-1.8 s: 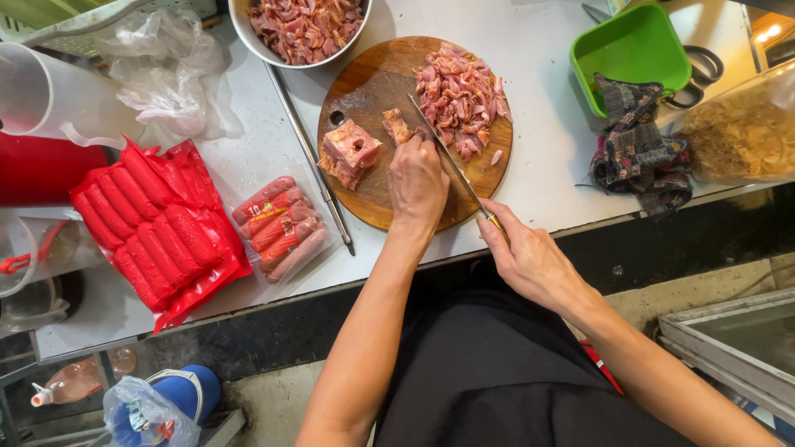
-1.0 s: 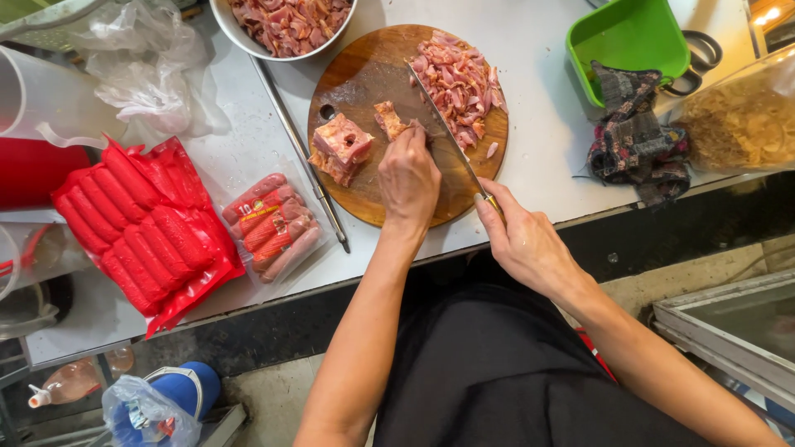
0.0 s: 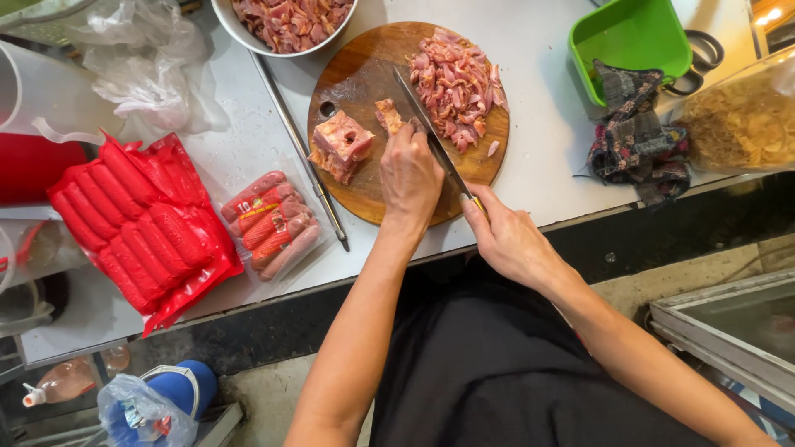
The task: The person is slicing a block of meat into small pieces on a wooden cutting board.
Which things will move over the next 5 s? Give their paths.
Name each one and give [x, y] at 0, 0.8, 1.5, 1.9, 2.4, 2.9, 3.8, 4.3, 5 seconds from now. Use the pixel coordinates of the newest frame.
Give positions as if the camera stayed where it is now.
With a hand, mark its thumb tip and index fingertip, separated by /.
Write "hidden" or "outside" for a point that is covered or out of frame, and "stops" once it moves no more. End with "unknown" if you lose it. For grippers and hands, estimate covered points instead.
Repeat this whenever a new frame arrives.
kitchen knife with yellow handle: [437, 145] [445, 159] [431, 146] [438, 152] [447, 159] [437, 154] [451, 150] [442, 162] [445, 168]
right hand: [471, 207]/[468, 189] [475, 218]/[474, 193] [463, 206]/[462, 182] [472, 210]/[469, 189] [475, 219]/[476, 195] [469, 217]/[467, 194] [486, 221]/[485, 195] [470, 223]/[469, 198] [473, 226]/[472, 203]

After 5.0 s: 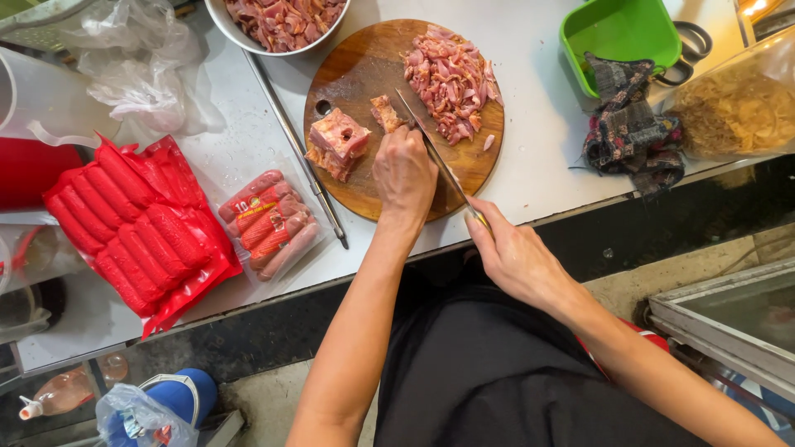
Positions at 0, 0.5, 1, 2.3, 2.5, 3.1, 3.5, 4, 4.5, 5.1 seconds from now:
kitchen knife with yellow handle: [441, 160] [455, 149] [437, 156] [452, 147] [416, 139] [392, 112] [389, 107] [414, 146] [425, 150] [409, 135]
left hand: [414, 147]/[416, 138] [412, 145]/[413, 132] [412, 141]/[413, 128] [389, 121]/[381, 103] [391, 129]/[380, 99] [393, 137]/[389, 124] [394, 137]/[390, 128] [395, 130]/[388, 124] [389, 132]/[386, 108] [397, 141]/[390, 121]
right hand: [470, 217]/[469, 195] [486, 212]/[486, 194] [468, 215]/[468, 193] [482, 216]/[481, 197] [453, 197]/[452, 175] [429, 180]/[433, 150] [426, 172]/[429, 144] [445, 203]/[445, 174] [457, 207]/[457, 182] [448, 200]/[448, 172]

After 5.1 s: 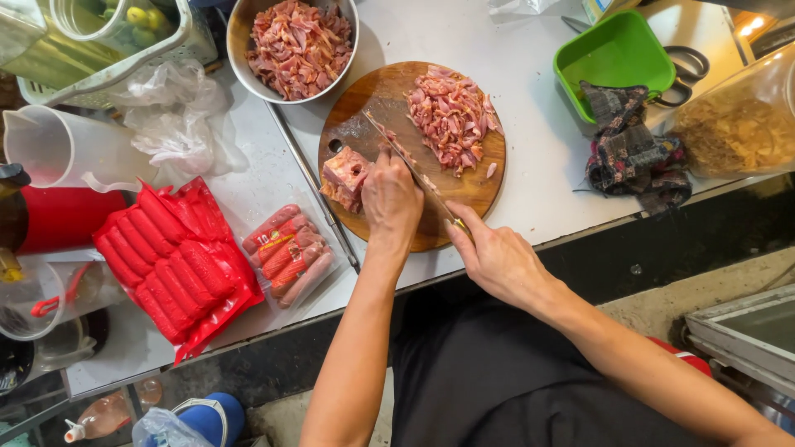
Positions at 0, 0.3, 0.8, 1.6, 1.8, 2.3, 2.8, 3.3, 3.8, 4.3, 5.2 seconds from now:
kitchen knife with yellow handle: [415, 171] [406, 155] [413, 167] [445, 166] [432, 163] [409, 164] [401, 156] [431, 190] [443, 166] [420, 178] [400, 149]
right hand: [454, 231]/[453, 204] [445, 217]/[443, 191] [450, 223]/[450, 196] [469, 226]/[470, 204] [470, 222]/[469, 201] [449, 226]/[449, 199] [439, 212]/[440, 188] [459, 236]/[457, 211] [477, 225]/[476, 203] [456, 235]/[456, 207] [441, 207]/[440, 187]

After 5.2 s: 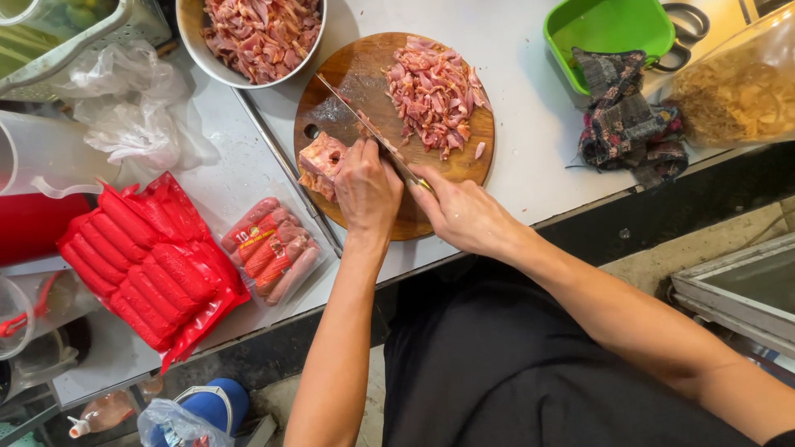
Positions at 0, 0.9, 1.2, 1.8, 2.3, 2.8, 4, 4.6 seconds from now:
kitchen knife with yellow handle: [376, 134] [418, 156] [419, 156] [411, 158] [421, 155] [418, 159] [437, 171] [418, 154]
small oblong chunk of meat: [371, 142] [376, 143] [383, 149] [380, 140] [392, 137] stops
left hand: [379, 161]/[378, 152] [367, 150]/[364, 140] [381, 163]/[380, 149] [391, 159]/[381, 141] [399, 151]/[389, 128] [402, 159]/[399, 142] [400, 154]/[395, 138] [405, 154]/[402, 141]
right hand: [424, 196]/[422, 172] [459, 216]/[455, 193] [460, 214]/[455, 194] [455, 217]/[449, 191] [459, 210]/[459, 188] [460, 216]/[455, 186] [479, 229]/[474, 200] [463, 214]/[459, 183]

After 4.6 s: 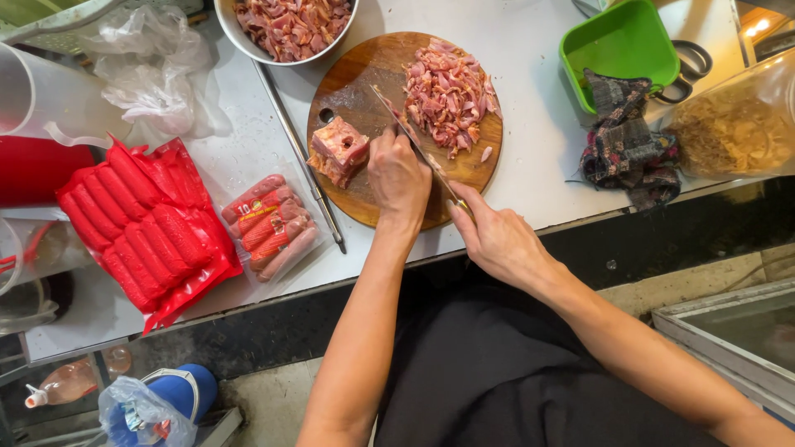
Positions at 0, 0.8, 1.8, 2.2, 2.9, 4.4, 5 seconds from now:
kitchen knife with yellow handle: [420, 149] [416, 142] [447, 154] [443, 151] [426, 147] [429, 143] [422, 133]
left hand: [407, 149]/[406, 137] [411, 150]/[410, 137] [403, 141]/[398, 123] [398, 153]/[392, 136] [397, 137]/[397, 121] [402, 139]/[401, 125] [402, 139]/[403, 127]
right hand: [457, 211]/[456, 182] [454, 205]/[454, 177] [475, 212]/[473, 194] [474, 208]/[473, 187] [459, 208]/[459, 185] [464, 203]/[462, 182] [457, 195]/[456, 177]

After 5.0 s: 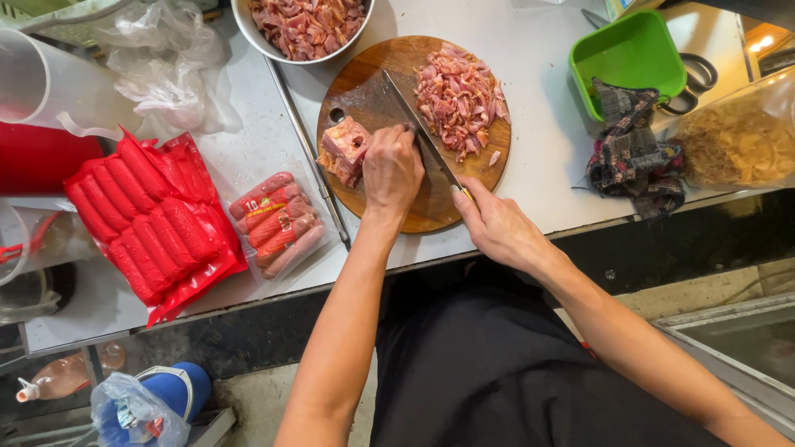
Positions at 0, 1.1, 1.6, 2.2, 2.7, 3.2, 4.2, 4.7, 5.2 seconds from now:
kitchen knife with yellow handle: [426, 137] [434, 156] [433, 155] [437, 164] [444, 156] [433, 155] [434, 157] [434, 156] [426, 144]
small oblong chunk of meat: [409, 130] [407, 131] [409, 133] [399, 151] [405, 137] [410, 140] [409, 131] stops
left hand: [406, 143]/[408, 131] [406, 149]/[406, 134] [406, 149]/[409, 143] [392, 153]/[389, 139] [411, 139]/[403, 128] [406, 145]/[400, 129] [416, 159]/[414, 147] [417, 163]/[414, 150] [413, 162]/[411, 144]
right hand: [459, 199]/[459, 182] [469, 215]/[468, 193] [465, 213]/[466, 188] [479, 220]/[475, 201] [476, 214]/[476, 195] [464, 211]/[463, 193] [463, 215]/[462, 191] [465, 213]/[464, 193] [455, 202]/[453, 186]

